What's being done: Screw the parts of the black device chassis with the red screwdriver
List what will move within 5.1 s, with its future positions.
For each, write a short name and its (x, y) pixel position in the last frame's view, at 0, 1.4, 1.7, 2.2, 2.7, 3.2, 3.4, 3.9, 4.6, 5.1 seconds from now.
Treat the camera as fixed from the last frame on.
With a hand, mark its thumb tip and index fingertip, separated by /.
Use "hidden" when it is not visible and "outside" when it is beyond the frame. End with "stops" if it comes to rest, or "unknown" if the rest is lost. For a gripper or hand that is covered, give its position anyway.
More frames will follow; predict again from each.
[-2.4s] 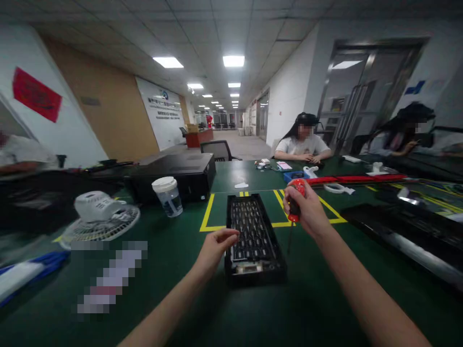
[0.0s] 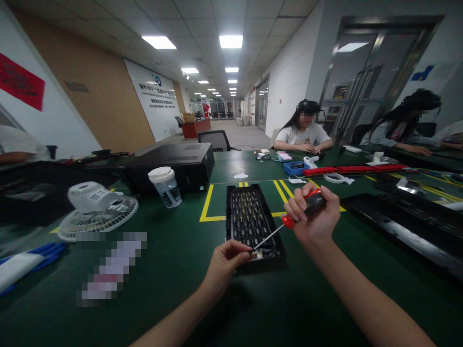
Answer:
red and black screwdriver: (298, 215) (297, 218) (297, 219) (297, 218) (293, 206) (277, 208) (273, 210) (271, 211) (269, 214) (262, 217)
left hand: (250, 254)/(248, 251) (248, 252)/(248, 250) (251, 254)/(250, 252) (247, 248)/(248, 243) (226, 234)/(225, 226) stops
right hand: (322, 187)/(311, 196) (324, 192)/(311, 202) (324, 192)/(310, 203) (323, 192)/(311, 201) (307, 181)/(300, 191) (284, 188)/(276, 195) (279, 191)/(273, 197) (277, 192)/(270, 198) (274, 195)/(268, 199) (267, 204)/(255, 201)

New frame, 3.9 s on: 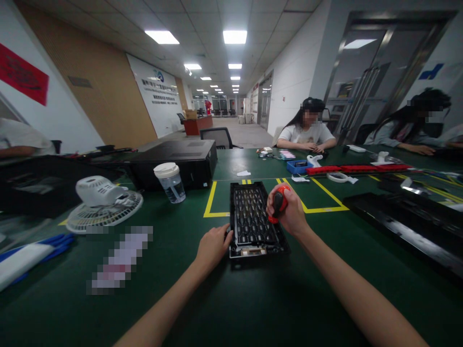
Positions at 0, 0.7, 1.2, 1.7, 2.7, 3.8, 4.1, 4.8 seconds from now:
red and black screwdriver: (277, 207) (275, 209) (268, 213) stops
right hand: (283, 188)/(277, 194) (280, 191)/(274, 195) (274, 199)/(262, 197) (271, 198)/(264, 198) (262, 208)/(275, 202) (272, 198)/(265, 198) (270, 198)/(267, 199) (265, 201)/(273, 203)

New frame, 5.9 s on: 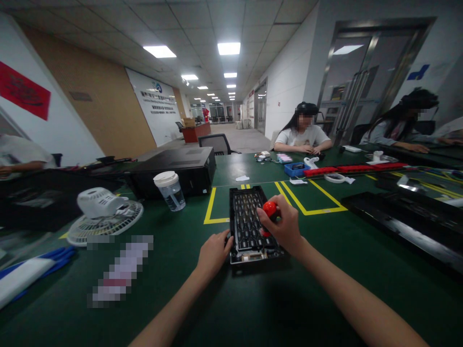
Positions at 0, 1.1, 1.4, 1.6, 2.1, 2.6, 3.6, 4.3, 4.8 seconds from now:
red and black screwdriver: (267, 221) (264, 212) (265, 211) (265, 211) (264, 213) stops
right hand: (259, 210)/(270, 212) (254, 205)/(253, 201) (268, 191)/(257, 200) (271, 190)/(259, 198) (269, 192)/(260, 199) (269, 194)/(261, 201) (267, 198)/(267, 201) (265, 200)/(269, 201) (260, 204)/(267, 203)

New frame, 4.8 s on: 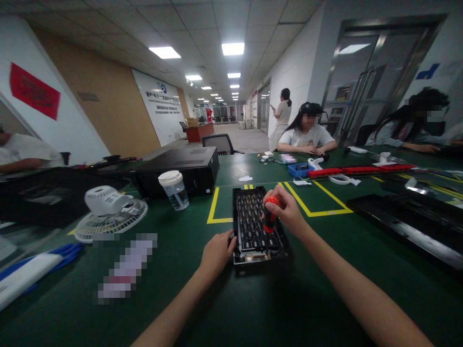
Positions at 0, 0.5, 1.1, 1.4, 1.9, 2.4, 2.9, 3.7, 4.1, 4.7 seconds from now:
right hand: (266, 204)/(273, 204) (264, 202)/(273, 202) (264, 201)/(274, 204) (267, 200)/(272, 201) (276, 195)/(263, 203) (267, 200)/(262, 204) (275, 195)/(268, 199) (277, 198)/(269, 198) (274, 198)/(267, 199) (271, 197)/(266, 204)

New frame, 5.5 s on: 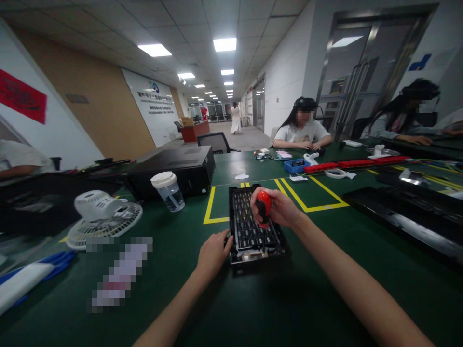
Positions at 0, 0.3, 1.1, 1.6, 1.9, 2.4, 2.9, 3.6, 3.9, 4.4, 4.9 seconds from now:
right hand: (266, 191)/(256, 202) (266, 194)/(256, 202) (269, 193)/(262, 198) (269, 196)/(264, 199) (269, 196)/(267, 198) (267, 197)/(266, 197) (265, 198)/(266, 196) (262, 201)/(260, 198) (261, 200)/(257, 203) (266, 198)/(259, 203) (261, 197)/(258, 201)

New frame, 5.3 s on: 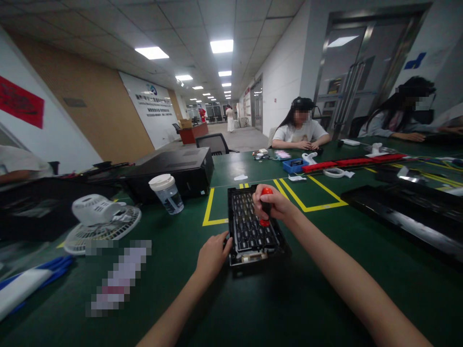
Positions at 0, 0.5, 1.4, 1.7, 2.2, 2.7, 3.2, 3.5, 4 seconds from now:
right hand: (262, 199)/(259, 199) (262, 196)/(264, 203) (269, 191)/(262, 202) (269, 192)/(261, 202) (269, 192)/(260, 201) (268, 194)/(262, 199) (266, 194)/(267, 199) (267, 193)/(269, 197) (263, 195)/(268, 199)

